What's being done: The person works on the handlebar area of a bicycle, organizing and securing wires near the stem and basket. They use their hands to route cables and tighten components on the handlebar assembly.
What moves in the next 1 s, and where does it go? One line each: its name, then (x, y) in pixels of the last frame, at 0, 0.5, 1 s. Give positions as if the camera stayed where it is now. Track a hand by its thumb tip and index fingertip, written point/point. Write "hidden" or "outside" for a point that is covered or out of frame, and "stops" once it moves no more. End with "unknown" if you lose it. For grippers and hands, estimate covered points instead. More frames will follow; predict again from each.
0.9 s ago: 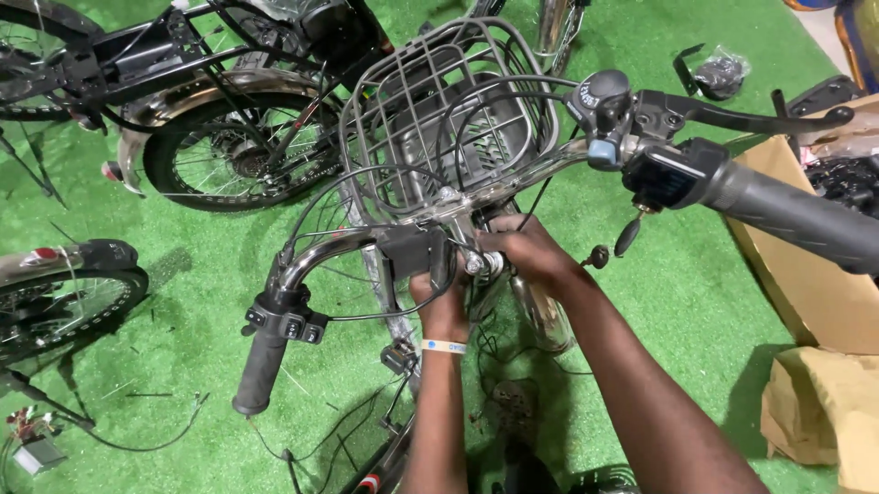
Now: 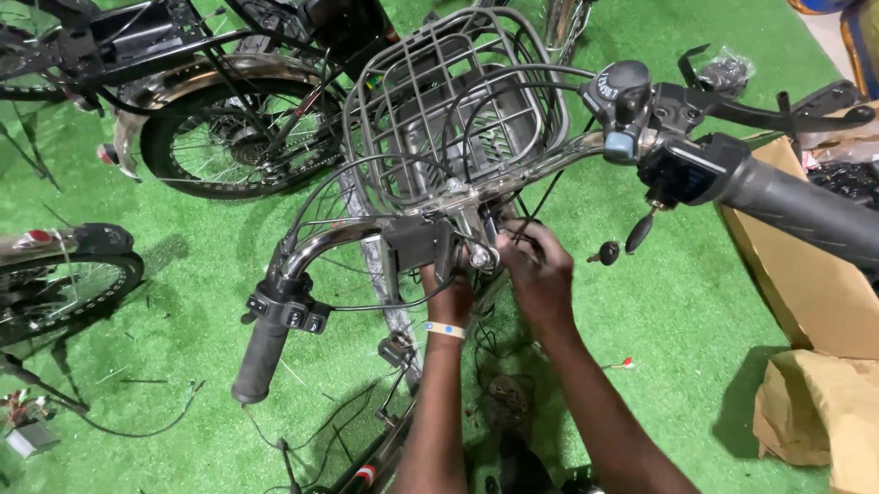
thin black cable with red connector: (503, 243) (508, 257) (477, 241)
left hand: (474, 264)/(475, 255) (465, 252)/(468, 265) (455, 257)/(457, 275)
right hand: (499, 245)/(513, 234) (512, 266)/(508, 257) (485, 250)/(488, 254)

